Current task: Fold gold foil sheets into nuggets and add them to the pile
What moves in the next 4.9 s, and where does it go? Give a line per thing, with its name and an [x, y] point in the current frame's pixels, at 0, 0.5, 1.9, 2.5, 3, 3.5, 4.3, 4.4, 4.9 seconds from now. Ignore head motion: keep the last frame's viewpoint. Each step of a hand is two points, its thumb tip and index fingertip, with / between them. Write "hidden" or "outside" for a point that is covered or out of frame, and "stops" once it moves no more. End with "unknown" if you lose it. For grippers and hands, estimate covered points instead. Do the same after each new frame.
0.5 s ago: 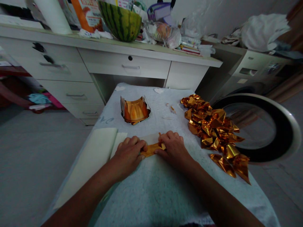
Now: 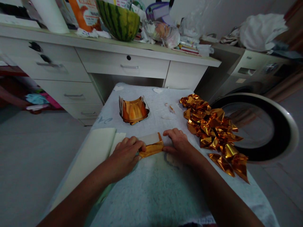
left hand: [138, 156]/[144, 153] [135, 159]/[144, 154] [143, 150]/[148, 148] [150, 150]/[151, 154] [150, 150]/[150, 154] [150, 150]/[149, 154] [150, 149]/[149, 152] [150, 148]/[149, 152] [147, 149]/[154, 149]
right hand: [164, 148]/[163, 136] [161, 153]/[159, 148] [158, 153]/[155, 153] [158, 152]/[157, 153] [158, 150]/[158, 152] [156, 149]/[158, 151] [156, 148]/[158, 151] stops

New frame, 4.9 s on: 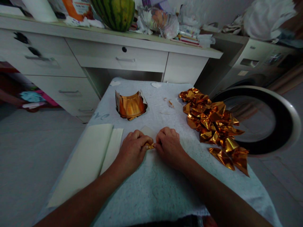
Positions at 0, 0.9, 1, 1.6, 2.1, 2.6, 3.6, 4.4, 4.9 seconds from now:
gold foil sheet with white backing: [150, 139] [150, 139] [150, 139] [152, 139] [148, 142] [147, 131] [153, 142] [150, 141] [149, 141]
left hand: [146, 144]/[153, 144] [145, 147]/[152, 144] [145, 147]/[153, 143] [148, 142]/[151, 140] [142, 138]/[140, 121] [144, 134]/[138, 121] [151, 152]/[152, 156] [149, 156]/[148, 158] [146, 152]/[146, 157]
right hand: [156, 144]/[157, 144] [156, 145]/[158, 135] [159, 144]/[158, 134] [156, 144]/[159, 133] [157, 147]/[156, 131] [161, 133]/[165, 124] [159, 140]/[157, 140] [156, 155]/[154, 154] [154, 149]/[155, 151]

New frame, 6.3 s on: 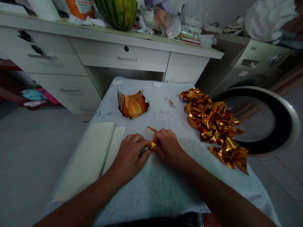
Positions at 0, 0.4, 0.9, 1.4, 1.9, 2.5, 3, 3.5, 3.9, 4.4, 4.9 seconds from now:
gold foil sheet with white backing: [150, 139] [151, 139] [150, 139] [151, 139] [151, 139] [152, 139] [152, 139] [150, 140] [150, 132] [153, 132] [152, 127]
left hand: [148, 150]/[153, 148] [147, 151]/[153, 148] [148, 150]/[152, 147] [146, 151]/[152, 147] [147, 151]/[151, 148] [151, 149]/[153, 148] [150, 147]/[151, 147] [150, 146]/[146, 126] [147, 140]/[138, 119] [143, 132]/[135, 132] [146, 133]/[145, 127]
right hand: [155, 145]/[154, 144] [160, 145]/[155, 143] [157, 147]/[157, 148] [162, 146]/[155, 145] [158, 146]/[154, 142] [161, 137]/[158, 137] [158, 134]/[155, 133] [157, 137]/[155, 135] [159, 133]/[162, 128] [159, 137]/[161, 132] [155, 135]/[158, 133]

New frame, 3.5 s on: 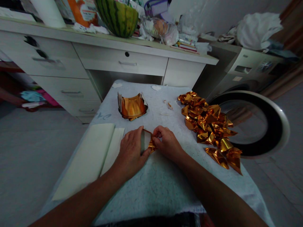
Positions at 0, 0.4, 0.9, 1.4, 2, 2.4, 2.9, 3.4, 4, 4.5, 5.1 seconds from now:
gold foil sheet with white backing: [148, 141] [148, 133] [151, 132] [150, 128] [149, 135] [148, 141] [148, 144] stops
left hand: [148, 147]/[144, 127] [145, 141]/[137, 120] [141, 133]/[134, 133] [144, 134]/[143, 128] [140, 137]/[144, 126] [142, 141]/[152, 134] [144, 145]/[153, 140] [145, 146]/[153, 141] [144, 147]/[152, 142] [146, 150]/[144, 153] [145, 150]/[145, 152]
right hand: [155, 138]/[153, 137] [157, 134]/[160, 129] [157, 138]/[159, 133] [153, 136]/[156, 134] [159, 149]/[157, 127] [159, 150]/[152, 153] [151, 156]/[148, 158] [149, 150]/[150, 150] stops

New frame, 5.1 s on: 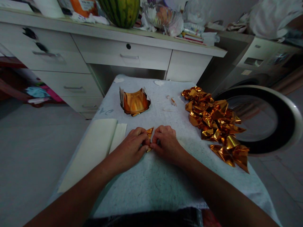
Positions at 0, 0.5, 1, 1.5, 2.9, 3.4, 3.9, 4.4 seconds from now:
left hand: [148, 146]/[148, 148] [150, 146]/[148, 147] [150, 147]/[148, 147] [150, 148]/[149, 147] [146, 149]/[158, 137] [146, 150]/[149, 135] [144, 134]/[149, 135] [144, 133]/[150, 134]
right hand: [151, 145]/[154, 145] [151, 145]/[154, 145] [151, 145]/[153, 143] [151, 145]/[155, 137] [160, 131]/[156, 128] [161, 135]/[160, 136] [161, 135]/[164, 133] [158, 144]/[156, 144]

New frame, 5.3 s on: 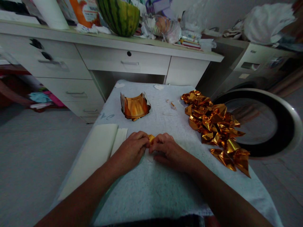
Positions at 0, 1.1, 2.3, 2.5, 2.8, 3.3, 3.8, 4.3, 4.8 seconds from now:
left hand: [145, 146]/[150, 150] [148, 149]/[149, 152] [147, 148]/[149, 149] [147, 148]/[149, 151] [146, 151]/[150, 150] [143, 153]/[149, 151] [141, 154]/[150, 149] [141, 145]/[150, 142] [141, 146]/[149, 142]
right hand: [157, 158]/[150, 155] [160, 148]/[154, 147] [154, 150]/[152, 147] [153, 149]/[151, 146] [150, 149]/[149, 143] [156, 149]/[147, 139] [150, 154]/[149, 151] [151, 152]/[150, 153] [151, 151]/[152, 153]

